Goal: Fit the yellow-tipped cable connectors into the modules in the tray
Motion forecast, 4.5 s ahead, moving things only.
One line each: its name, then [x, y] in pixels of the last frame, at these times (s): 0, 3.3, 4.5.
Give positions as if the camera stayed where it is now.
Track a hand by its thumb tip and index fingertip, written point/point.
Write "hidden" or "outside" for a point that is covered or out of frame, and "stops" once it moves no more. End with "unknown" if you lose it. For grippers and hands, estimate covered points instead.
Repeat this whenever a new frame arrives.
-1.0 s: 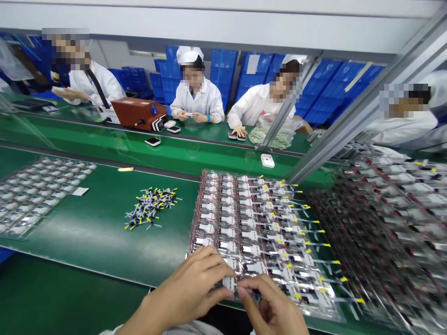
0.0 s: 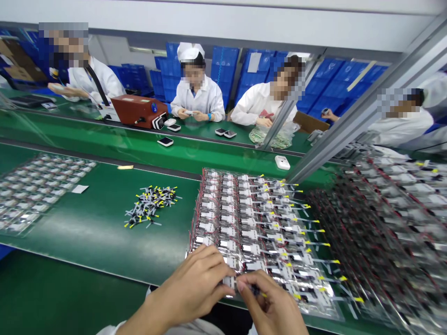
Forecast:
left hand: [233, 290]/[235, 280] [223, 266]/[232, 267] [234, 273]/[234, 260]

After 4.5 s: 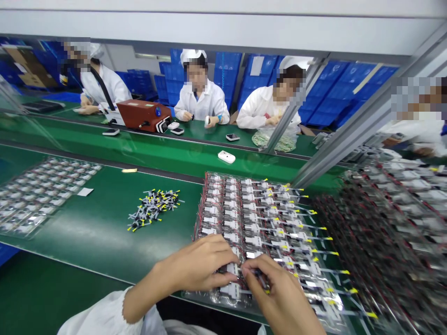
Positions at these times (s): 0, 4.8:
left hand: [237, 281]/[237, 268] [235, 288]/[250, 268]

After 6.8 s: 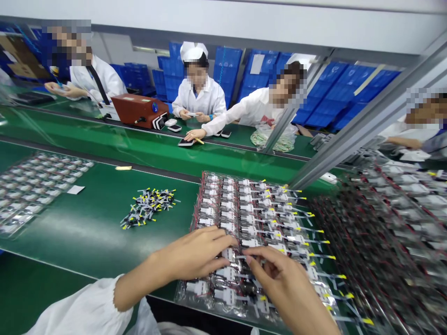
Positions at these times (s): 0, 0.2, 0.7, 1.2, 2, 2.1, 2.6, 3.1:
right hand: [249, 256]/[243, 257] [243, 255]/[239, 260] [242, 252]/[240, 260] [241, 255]/[237, 261] stops

